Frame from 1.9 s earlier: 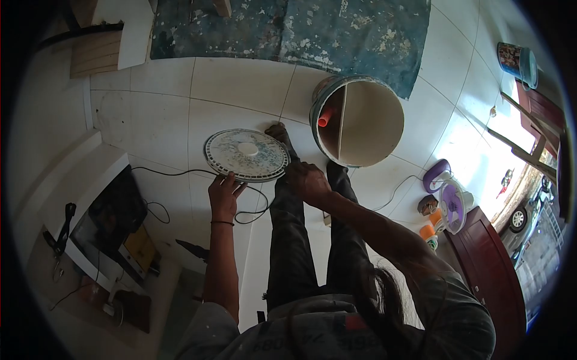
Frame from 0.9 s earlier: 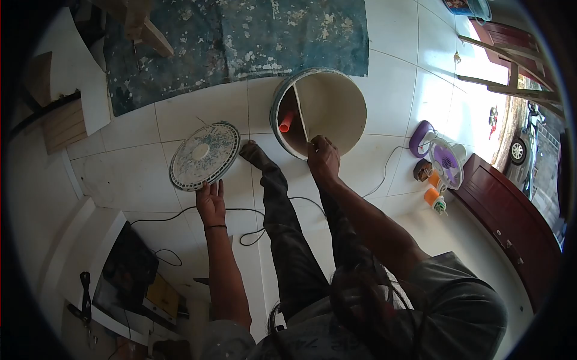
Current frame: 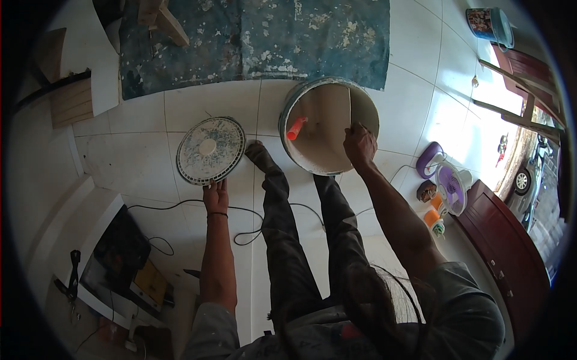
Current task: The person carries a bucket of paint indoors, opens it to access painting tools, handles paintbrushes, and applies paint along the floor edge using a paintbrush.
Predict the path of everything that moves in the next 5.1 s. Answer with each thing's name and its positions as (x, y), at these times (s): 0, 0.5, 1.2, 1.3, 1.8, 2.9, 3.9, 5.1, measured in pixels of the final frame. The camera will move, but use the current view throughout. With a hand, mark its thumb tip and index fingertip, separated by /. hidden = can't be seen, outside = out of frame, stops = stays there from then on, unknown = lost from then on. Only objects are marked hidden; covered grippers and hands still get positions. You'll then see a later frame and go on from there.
paint roller with orange handle: (298, 127) (298, 127) (293, 128) (301, 125) (318, 128) (324, 141) (342, 153) (339, 149)
left hand: (211, 177)/(206, 169) (230, 179)/(226, 180) (290, 235)/(266, 220) (290, 235)/(266, 220) (287, 232)/(264, 218) (282, 229)/(258, 214) stops
right hand: (349, 128)/(352, 130) (350, 128)/(353, 129) (295, 118)/(296, 122) (298, 121)/(299, 124) (316, 126)/(318, 129) (323, 143)/(323, 147) (338, 155)/(340, 158) (338, 152)/(337, 155)

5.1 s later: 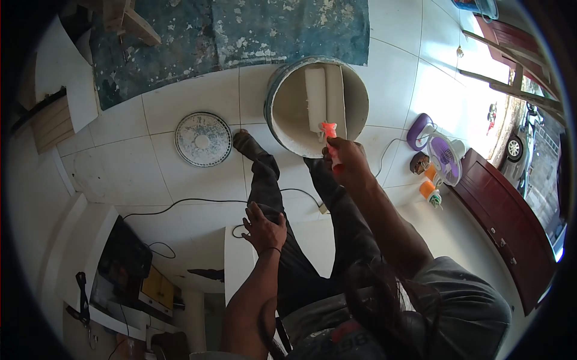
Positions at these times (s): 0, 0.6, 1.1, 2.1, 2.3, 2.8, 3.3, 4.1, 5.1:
paint roller with orange handle: (328, 130) (321, 130) (300, 105) (308, 114) (324, 123) (341, 136) (338, 144) (314, 117) (345, 145)
right hand: (328, 133)/(327, 136) (322, 133)/(322, 136) (299, 103)/(301, 105) (304, 117)/(304, 121) (321, 129)/(321, 132) (342, 142)/(340, 147) (338, 150)/(338, 154) (316, 116)/(313, 119) (347, 148)/(343, 154)

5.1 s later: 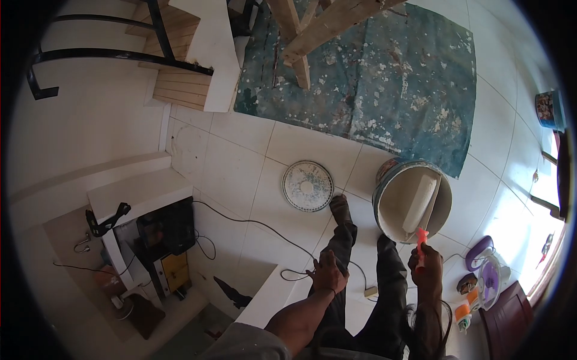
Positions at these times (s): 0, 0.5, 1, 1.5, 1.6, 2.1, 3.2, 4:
paint roller with orange handle: (422, 235) (402, 200) (391, 196) (406, 199) (407, 198) (419, 203) (439, 252) hidden
left hand: (346, 270)/(329, 249) (347, 273)/(334, 254) (346, 274)/(335, 254) (348, 270)/(339, 249) (349, 269)/(339, 248) (351, 269)/(344, 247) (386, 289)/(387, 268) (410, 352)/(411, 336)
right hand: (423, 237)/(419, 241) (399, 197)/(400, 198) (390, 189)/(391, 188) (402, 196)/(400, 197) (400, 195)/(400, 197) (404, 206)/(407, 208) outside (460, 336)/(457, 341)

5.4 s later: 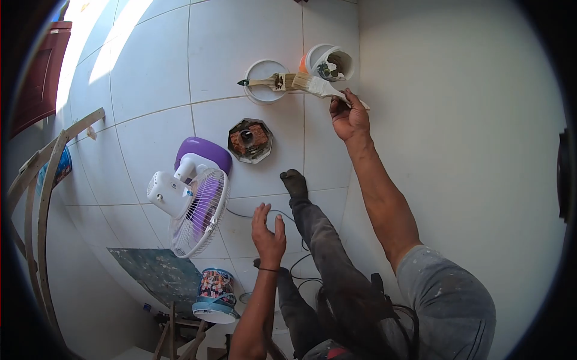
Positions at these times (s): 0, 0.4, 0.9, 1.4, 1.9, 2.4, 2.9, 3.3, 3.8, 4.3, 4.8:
white-handled paintbrush: (325, 88) (342, 108) (358, 130) (276, 80) (275, 82) (275, 82) hidden hidden hidden hidden hidden
wooden paintbrush with green tip: (270, 82) (274, 80) (286, 86) (261, 150) (261, 206) (243, 284) (270, 320) (266, 313) (263, 321) (275, 332) (270, 329)
small white and green can: (335, 66) (335, 66) (335, 66) (335, 66) (330, 64) (308, 168) (230, 275) (203, 268) stops
left hand: (279, 216)/(270, 206) (267, 83)/(269, 72) (291, 96)/(285, 89) (281, 158)/(271, 160) (261, 214)/(266, 208) (243, 300)/(253, 285) (263, 321)/(264, 316) (257, 315)/(258, 310) (254, 324)/(255, 319) (266, 330)/(267, 325) (265, 323)/(266, 319)
right hand: (348, 87)/(344, 89) (368, 117)/(360, 116) (385, 137)/(375, 136) (297, 89)/(293, 93) (321, 74)/(342, 45) (300, 187)/(301, 165) (234, 286)/(213, 283) (208, 277)/(194, 280) (217, 295)/(221, 290) (234, 243)/(234, 237) (224, 186)/(216, 172)

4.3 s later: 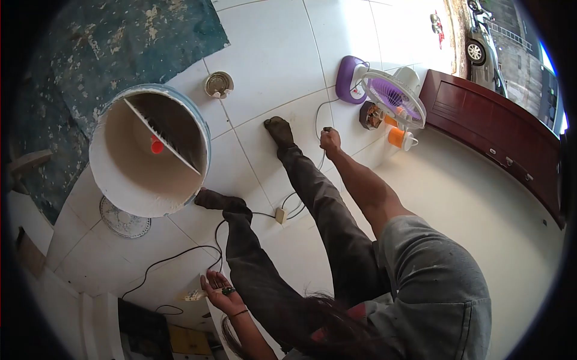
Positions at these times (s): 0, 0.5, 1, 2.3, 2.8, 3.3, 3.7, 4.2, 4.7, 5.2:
large blue-rimmed paint bucket: (150, 150) (150, 150) (150, 150) (157, 151) (107, 198) (136, 166) (128, 171) (98, 211) (179, 215) (201, 192)
wooden paintbrush with green tip: (204, 293) (208, 279) (223, 269) (203, 269) (117, 281) (133, 295) (150, 296) (160, 287) (141, 225) (147, 218)
left hand: (204, 280)/(202, 272) (207, 265)/(206, 259) (222, 254)/(221, 250) (212, 257)/(212, 249) (118, 275)/(114, 254) (132, 287)/(130, 270) (149, 291)/(151, 272) (158, 280)/(159, 263) (147, 217)/(144, 206) (176, 204)/(177, 192)
right hand: (322, 129)/(322, 126) (358, 106)/(363, 97) (353, 103)/(355, 88) (212, 176)/(213, 167) (164, 238)/(151, 220) (160, 161)/(166, 150) (140, 206)/(143, 191) (136, 241)/(144, 226) outside (250, 304)/(236, 295)

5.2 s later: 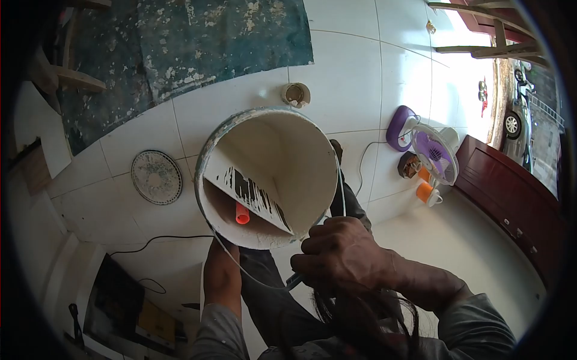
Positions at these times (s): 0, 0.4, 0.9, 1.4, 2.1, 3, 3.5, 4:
large blue-rimmed paint bucket: (267, 178) (269, 172) (265, 172) (269, 164) (279, 152) (283, 143) stops
paint-coated flat board: (247, 191) (247, 191) (276, 153) (259, 160) (263, 166) (264, 155) (264, 144) (268, 137)
wooden paintbrush with green tip: (190, 187) (196, 185) (198, 187) (201, 190) (216, 194) (222, 217) (229, 225) (224, 221)
left hand: (227, 184)/(230, 174) (227, 176)/(231, 169) (224, 165)/(229, 158) (228, 175)/(233, 168) (232, 179)/(238, 172) (231, 206)/(236, 201) (238, 216)/(241, 211) (236, 215)/(235, 212)
right hand: (316, 276)/(308, 263) (313, 247)/(318, 228) (299, 192)/(313, 167) (279, 191)/(291, 157) (269, 204)/(288, 162) (307, 170)/(315, 140) (309, 161)/(317, 133) (312, 147)/(318, 127)

